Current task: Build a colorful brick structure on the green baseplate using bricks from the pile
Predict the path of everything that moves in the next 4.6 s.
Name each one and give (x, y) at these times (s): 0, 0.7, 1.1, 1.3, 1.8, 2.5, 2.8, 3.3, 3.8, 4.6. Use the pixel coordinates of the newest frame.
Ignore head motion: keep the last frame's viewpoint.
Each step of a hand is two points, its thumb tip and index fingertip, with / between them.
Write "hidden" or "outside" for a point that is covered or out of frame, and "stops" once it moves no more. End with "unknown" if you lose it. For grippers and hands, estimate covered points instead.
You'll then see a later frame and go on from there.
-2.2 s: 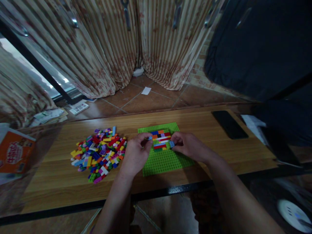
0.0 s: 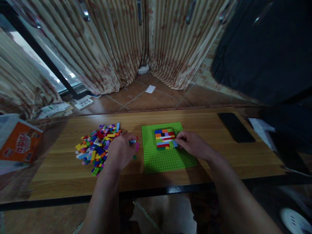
green baseplate with brick structure: (167, 146) (167, 146) (167, 146) (167, 146) (167, 146) (167, 146) (167, 146) (167, 146) (167, 145) (174, 143)
long light blue brick: (133, 141) (133, 148) (133, 151) stops
left hand: (135, 142)/(138, 142) (148, 141)/(151, 142) (174, 158)/(176, 147) (179, 164)/(178, 146) (180, 163)/(175, 144) (180, 162)/(174, 143) (182, 163)/(175, 143) (175, 157)/(169, 143) (159, 145)/(156, 136) (183, 160)/(172, 141)
right hand: (176, 140)/(177, 144) (177, 140)/(177, 143) (179, 140)/(177, 140) (179, 140)/(177, 138) (177, 140)/(176, 138) (177, 140)/(175, 138) (177, 140)/(175, 138) (177, 141)/(176, 140) (175, 146)/(174, 140) (180, 134)/(176, 129)

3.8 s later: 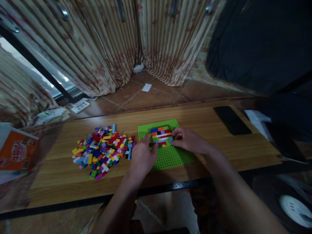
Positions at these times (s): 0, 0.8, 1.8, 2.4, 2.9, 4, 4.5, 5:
green baseplate with brick structure: (164, 144) (170, 141) (160, 146) (156, 148) stops
left hand: (155, 144)/(152, 135) (180, 157)/(169, 139) (200, 200)/(193, 199) (152, 149)/(157, 149) (98, 151)/(101, 148) (99, 144)/(103, 140) (104, 142)/(108, 135) (109, 145)/(117, 139)
right hand: (172, 144)/(171, 138) (177, 131)/(173, 126) (152, 141)/(152, 135) (142, 143)/(141, 136) (136, 143)/(134, 142) (143, 136)/(141, 138) (145, 137)/(142, 138) (149, 133)/(146, 135)

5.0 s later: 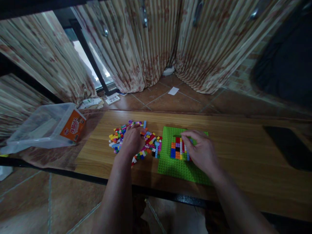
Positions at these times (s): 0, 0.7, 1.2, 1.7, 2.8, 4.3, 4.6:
left hand: (141, 137)/(147, 134) (139, 135)/(142, 130) (138, 134)/(142, 134) (135, 134)/(139, 129) (119, 148)/(120, 143) (174, 133)/(172, 141) (175, 134)/(174, 140)
right hand: (184, 136)/(180, 137) (207, 126)/(204, 126) (204, 127)/(201, 127) (201, 129)/(198, 128) (192, 133)/(191, 133) (171, 139)/(174, 141) (172, 139)/(175, 143)

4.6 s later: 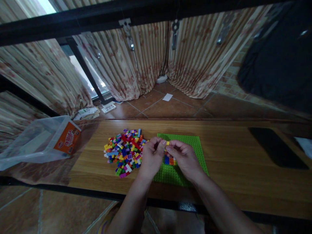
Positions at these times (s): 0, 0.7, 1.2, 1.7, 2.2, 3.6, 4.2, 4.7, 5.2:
narrow yellow brick: (168, 143) (172, 143) (176, 143) (179, 140) (178, 141) (188, 156) (188, 159) (187, 162) (188, 162)
left hand: (167, 141)/(166, 148) (141, 139)/(141, 145) (134, 142)/(134, 144) (104, 148)/(106, 144) (113, 150)/(112, 152) (143, 141)/(140, 143) stops
right hand: (164, 147)/(167, 151) (173, 143)/(170, 137) (173, 144)/(174, 140) (179, 141)/(179, 135) (178, 141)/(178, 136) (188, 159)/(187, 156) (183, 160)/(187, 159) (185, 161)/(190, 167) (187, 161)/(187, 162)

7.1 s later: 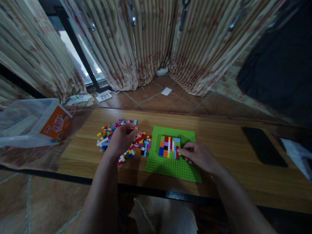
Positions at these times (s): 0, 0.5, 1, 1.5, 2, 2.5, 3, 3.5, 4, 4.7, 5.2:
small green brick: hidden hidden hidden hidden (133, 154) (157, 151) (165, 154) (173, 157) (180, 159) (180, 159) hidden
left hand: (138, 132)/(138, 130) (130, 137)/(131, 137) (122, 131)/(125, 130) (121, 128)/(123, 129) (118, 129)/(121, 129) (131, 132)/(133, 134) (154, 140)/(158, 142) (162, 145)/(165, 147) (161, 146)/(165, 146) (161, 146)/(165, 146) (159, 144)/(162, 137)
right hand: (176, 149)/(183, 156) (176, 151)/(182, 157) (180, 140)/(184, 149) (140, 156)/(135, 155) (135, 155)/(131, 154) (156, 148)/(160, 147) (183, 152)/(186, 151) (176, 158)/(183, 160) (179, 153)/(183, 158) (177, 157)/(184, 157) (179, 153)/(182, 156)

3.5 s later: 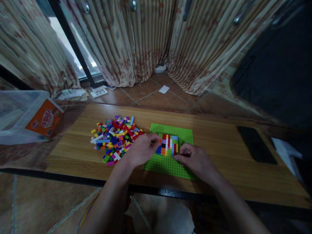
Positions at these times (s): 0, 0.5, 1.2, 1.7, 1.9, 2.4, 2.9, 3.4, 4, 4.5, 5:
green baseplate with brick structure: (172, 150) (172, 150) (172, 150) (172, 150) (174, 149) (182, 146) (196, 151) (182, 151) stops
small green brick: (171, 155) (178, 157) (177, 157) hidden hidden hidden hidden hidden hidden hidden hidden
left hand: (160, 143)/(163, 144) (159, 144)/(163, 144) (159, 144)/(163, 144) (157, 142)/(160, 134) (156, 143)/(159, 131) (173, 154)/(173, 142) (177, 160)/(179, 166) (137, 131)/(140, 134) (134, 129)/(137, 130) (132, 129)/(135, 131) (129, 143)/(137, 141)
right hand: (174, 156)/(181, 158) (177, 150)/(181, 156) (175, 155)/(182, 155) (177, 151)/(180, 154) (182, 144)/(180, 147) (186, 138)/(185, 134) (174, 142)/(179, 131) (166, 141)/(167, 131) (141, 155)/(143, 143) (141, 154)/(141, 143) (147, 151)/(147, 139)

